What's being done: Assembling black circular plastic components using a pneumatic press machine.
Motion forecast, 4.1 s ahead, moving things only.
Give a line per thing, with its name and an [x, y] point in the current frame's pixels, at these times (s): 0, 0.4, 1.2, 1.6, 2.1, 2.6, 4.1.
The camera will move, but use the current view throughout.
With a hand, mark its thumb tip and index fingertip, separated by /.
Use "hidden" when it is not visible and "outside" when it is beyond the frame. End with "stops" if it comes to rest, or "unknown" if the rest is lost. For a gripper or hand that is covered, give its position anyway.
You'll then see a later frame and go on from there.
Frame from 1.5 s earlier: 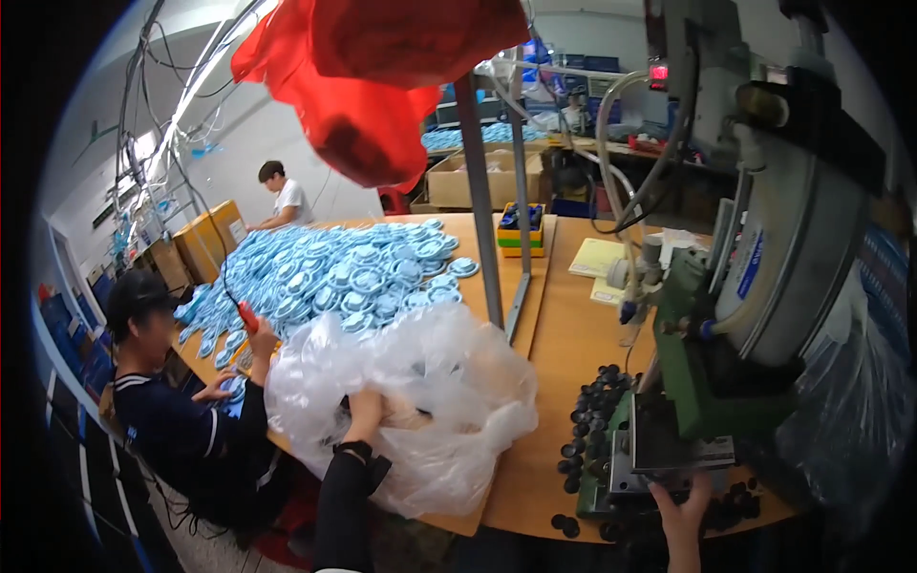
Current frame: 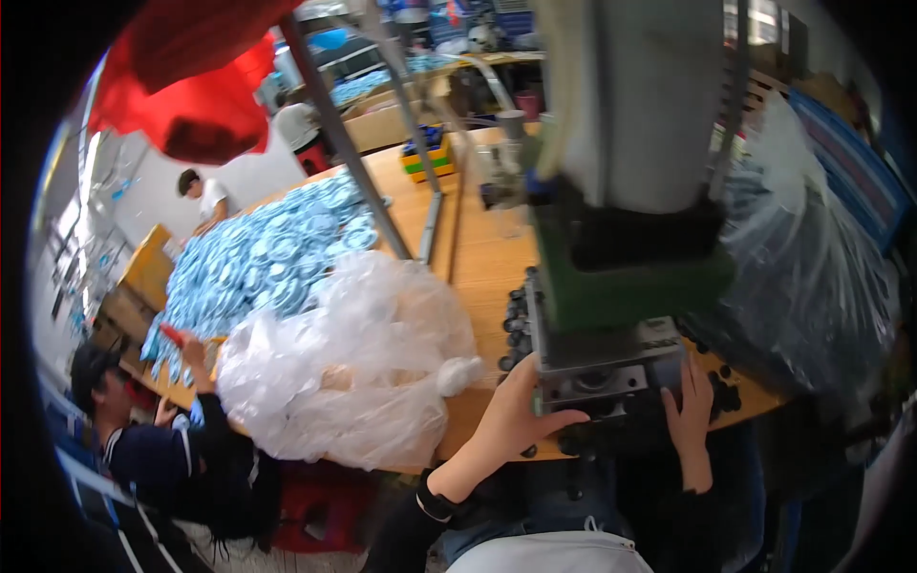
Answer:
black circular plastic component: [590, 380] [590, 380] [600, 381] [624, 385] [691, 489] hidden hidden
black circular plastic component: hidden hidden hidden [525, 372] [593, 371] [620, 375] [692, 473]
left hand: [580, 403]/[563, 361] [361, 377]/[355, 374] [330, 359]/[328, 352] [525, 406]/[508, 366] [618, 378]/[599, 355] [477, 397]/[462, 378] [621, 382]/[604, 360]
right hand: [668, 396]/[686, 370] [673, 379]/[689, 362] [617, 373]/[627, 360] [618, 394]/[640, 360] [679, 491]/[703, 470] [672, 367]/[675, 351] [679, 475]/[707, 453]

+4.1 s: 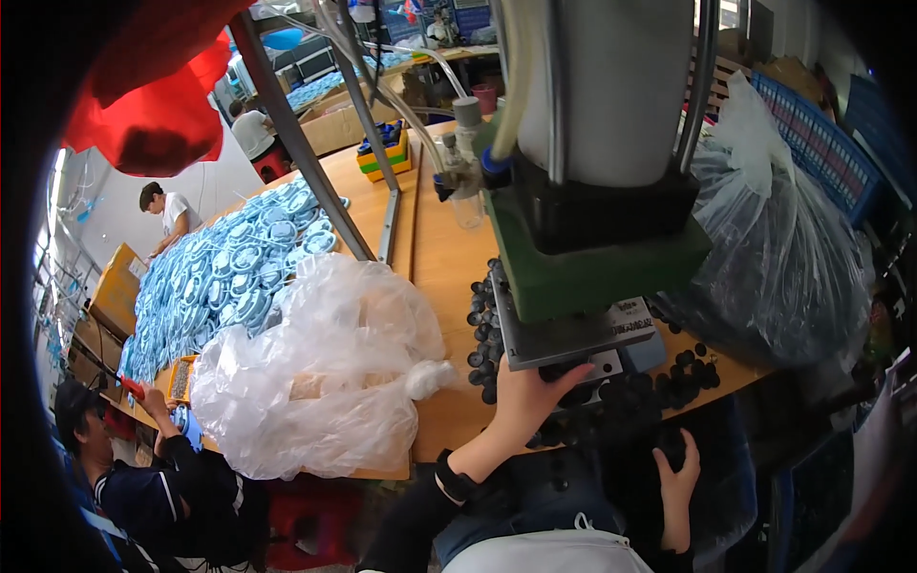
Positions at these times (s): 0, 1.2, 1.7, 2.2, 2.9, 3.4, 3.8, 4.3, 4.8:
large translucent white plastic bag: [322, 370] [319, 374] [302, 354] [310, 354] [284, 360] [273, 287] [287, 324] [306, 302] [292, 367]
left hand: [585, 365]/[565, 343] [262, 398]/[227, 384] [217, 355]/[223, 349] [263, 404]/[249, 373] [226, 382]/[203, 395] [252, 391]/[263, 384] [230, 412]/[239, 403] [255, 389]/[261, 380] [299, 449]/[239, 409]
right hand: [658, 452]/[683, 427] [467, 449]/[456, 447] [325, 391]/[327, 389] [300, 262]/[308, 260] [320, 312]/[343, 255] [313, 274]/[314, 278] [324, 279]/[325, 284] [308, 234]/[312, 224] [338, 365]/[320, 293]

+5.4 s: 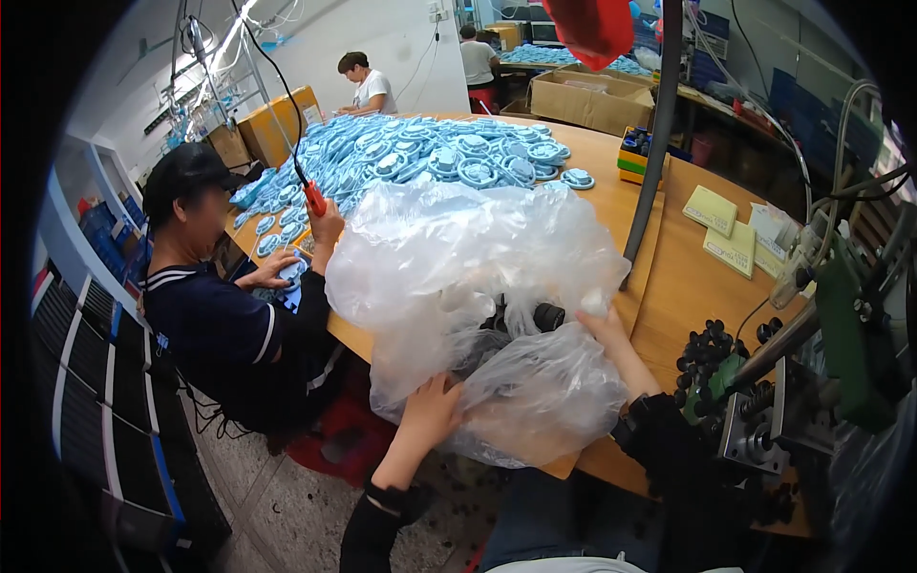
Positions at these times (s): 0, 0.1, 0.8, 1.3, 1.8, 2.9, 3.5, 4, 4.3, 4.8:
large translucent white plastic bag: [480, 315] [488, 316] [511, 316] stops
black circular plastic component: [549, 317] [549, 317] [567, 323] [667, 467] [728, 451] [740, 450] [749, 449] [756, 447] [762, 470] hidden
black circular plastic component: hidden hidden hidden hidden hidden hidden [490, 321] [541, 357] [672, 429] [703, 454]
left hand: [460, 415]/[462, 386] [464, 425]/[464, 390] [485, 494]/[485, 481] [654, 498]/[660, 444] [730, 466]/[734, 429] [722, 469]/[729, 430] [501, 332]/[494, 309] [580, 386]/[565, 329] [712, 457]/[720, 411] [750, 466]/[755, 437]
right hand: [580, 315]/[595, 297] [595, 313]/[622, 286] [570, 346]/[570, 307] [655, 491]/[693, 442] [756, 478]/[789, 451] [756, 486]/[770, 471] [796, 478]/[798, 462] [762, 442]/[775, 436] [745, 470]/[775, 458] [744, 541]/[764, 531]

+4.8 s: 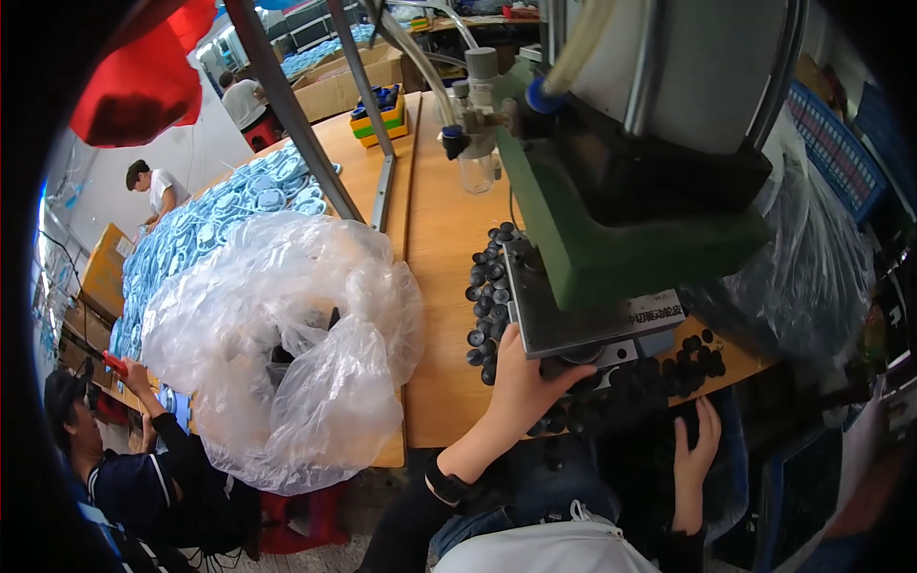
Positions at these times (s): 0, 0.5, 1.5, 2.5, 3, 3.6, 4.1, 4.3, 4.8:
black circular plastic component: [567, 361] [592, 343] [645, 382] hidden hidden hidden hidden hidden hidden
black circular plastic component: [334, 317] [332, 321] [374, 336] [553, 363] [573, 358] [596, 351] [701, 440] hidden hidden
black circular plastic component: hidden hidden hidden hidden [283, 358] [307, 355] [563, 355] [572, 352] [596, 349]
left hand: [585, 372]/[571, 339] [345, 329]/[334, 320] [396, 349]/[361, 314] [567, 368]/[544, 336] [278, 370]/[271, 362] [325, 368]/[289, 349] [589, 356]/[571, 333] [588, 373]/[571, 332] [319, 412]/[309, 406]
right hand: [674, 424]/[694, 401] [655, 335]/[652, 327] [640, 391]/[668, 362] [650, 364]/[662, 339] [661, 334]/[659, 321] [572, 343]/[587, 323] [686, 440]/[711, 420] [678, 426]/[703, 405] [645, 342]/[642, 325]

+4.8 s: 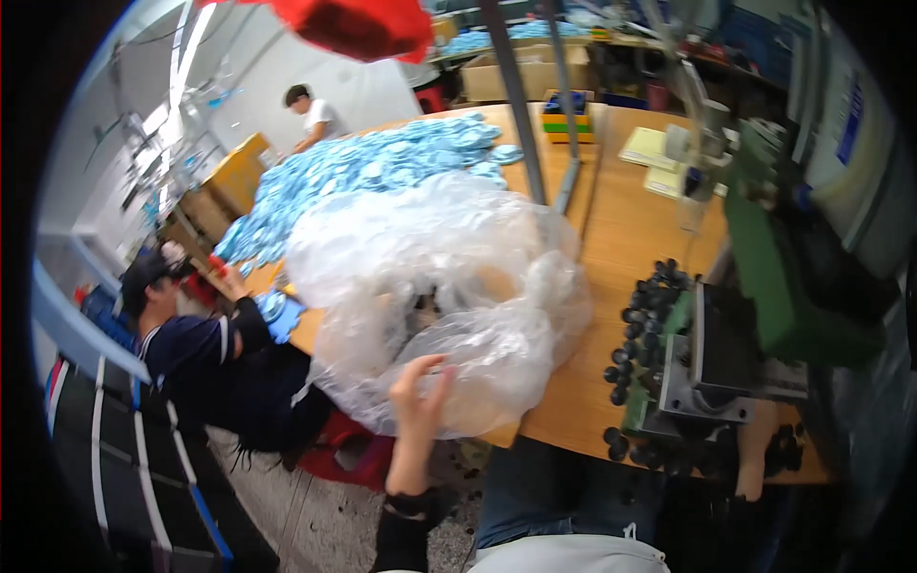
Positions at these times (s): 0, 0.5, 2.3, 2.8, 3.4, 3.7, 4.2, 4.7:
black circular plastic component: hidden [419, 307] [404, 347] [426, 388] [607, 405] [693, 401] [685, 397] [677, 398]
left hand: [449, 369]/[441, 360] [422, 320]/[418, 299] [418, 364]/[413, 354] [426, 402]/[411, 387] [441, 449]/[429, 420] [679, 431]/[686, 381] [718, 401]/[711, 375] [713, 400]/[705, 383]
right hand: [744, 410]/[747, 394] [714, 407]/[736, 388] [647, 491]/[654, 463] [427, 398]/[423, 381] [632, 413]/[623, 402] [730, 403]/[709, 404] [752, 413]/[755, 410] [745, 405]/[757, 394]

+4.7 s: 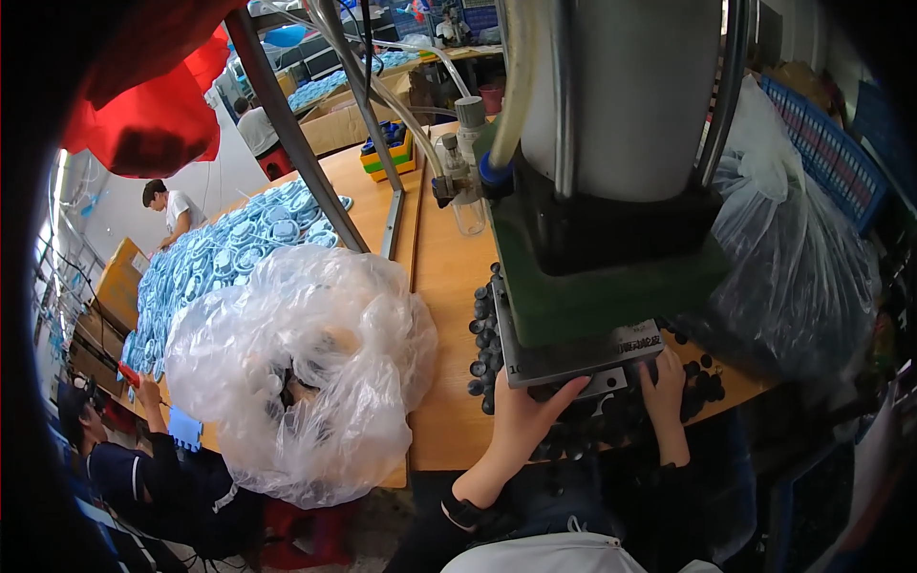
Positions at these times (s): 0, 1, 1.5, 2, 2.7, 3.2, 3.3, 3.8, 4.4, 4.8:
black circular plastic component: [552, 388] [585, 365] [602, 373] [689, 474] hidden hidden hidden hidden hidden hidden
black circular plastic component: hidden [292, 380] [302, 379] [544, 392] [579, 378] [579, 378] [579, 378] [583, 378] [687, 478] hidden
black circular plastic component: hidden hidden hidden hidden hidden hidden hidden [364, 384] [561, 385] [560, 384]
left hand: [582, 380]/[567, 367] [296, 384]/[291, 378] [321, 383]/[294, 372] [561, 394]/[542, 362] [387, 407]/[377, 396] [318, 353]/[309, 343] [309, 354]/[301, 346] [389, 399]/[343, 368] [588, 382]/[567, 364] [547, 413]/[526, 378]
right hand: [643, 363]/[653, 348] [604, 383]/[618, 353] [582, 374]/[615, 340] [676, 472]/[701, 453] [647, 359]/[649, 347] [624, 391]/[636, 363] [588, 395]/[612, 357] [568, 375]/[597, 347] [673, 479]/[698, 461] [649, 390]/[659, 371]

